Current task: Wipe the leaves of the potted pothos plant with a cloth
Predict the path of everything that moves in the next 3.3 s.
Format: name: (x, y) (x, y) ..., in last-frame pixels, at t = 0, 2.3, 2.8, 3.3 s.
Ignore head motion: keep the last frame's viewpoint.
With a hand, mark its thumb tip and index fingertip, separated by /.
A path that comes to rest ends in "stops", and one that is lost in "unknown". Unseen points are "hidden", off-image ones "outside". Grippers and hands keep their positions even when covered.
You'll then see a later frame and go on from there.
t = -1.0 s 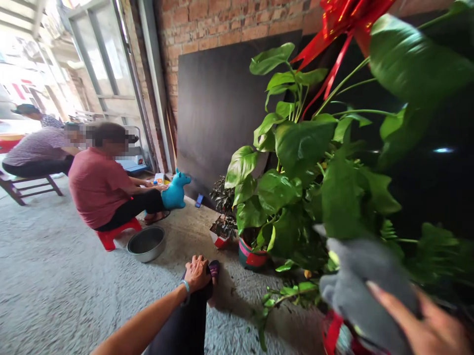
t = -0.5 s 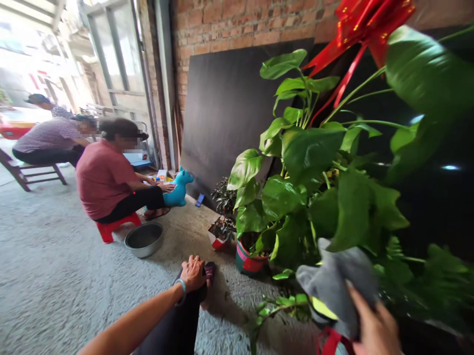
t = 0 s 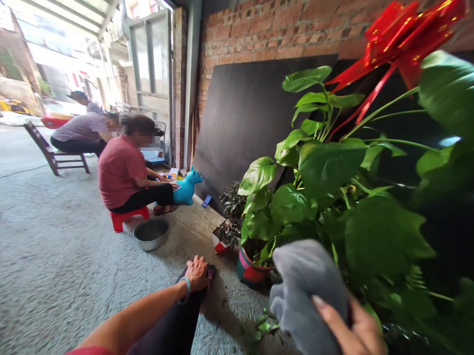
gray and yellow cloth: (307, 291) (322, 209) (329, 218) (362, 274)
right hand: (316, 287)/(316, 282) (316, 230)/(325, 227) (327, 242)/(333, 237) (380, 286)/(381, 280)

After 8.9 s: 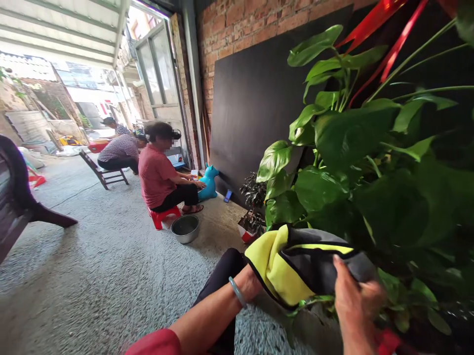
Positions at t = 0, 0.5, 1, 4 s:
gray and yellow cloth: (305, 264) (285, 259) hidden (312, 262)
left hand: (285, 235)/(295, 246) (257, 229)/(279, 245) unknown
right hand: (332, 254)/(338, 256) (288, 249)/(292, 228) (334, 277)/(337, 274) (373, 297)/(371, 291)

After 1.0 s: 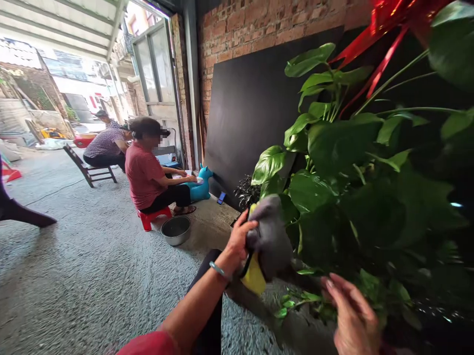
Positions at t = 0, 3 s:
right hand: (323, 279)/(326, 276) (358, 298)/(356, 292)

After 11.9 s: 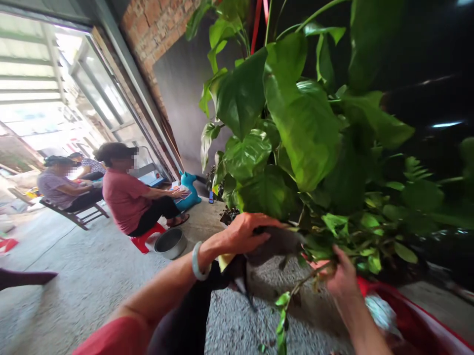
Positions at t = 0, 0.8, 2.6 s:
gray and yellow cloth: (259, 251) (234, 258) (255, 269)
left hand: (271, 240)/(285, 232) (247, 239)/(259, 240) (266, 254)/(280, 247)
right hand: (326, 242)/(321, 241) (305, 236)/(307, 235) (294, 232)/(295, 232)

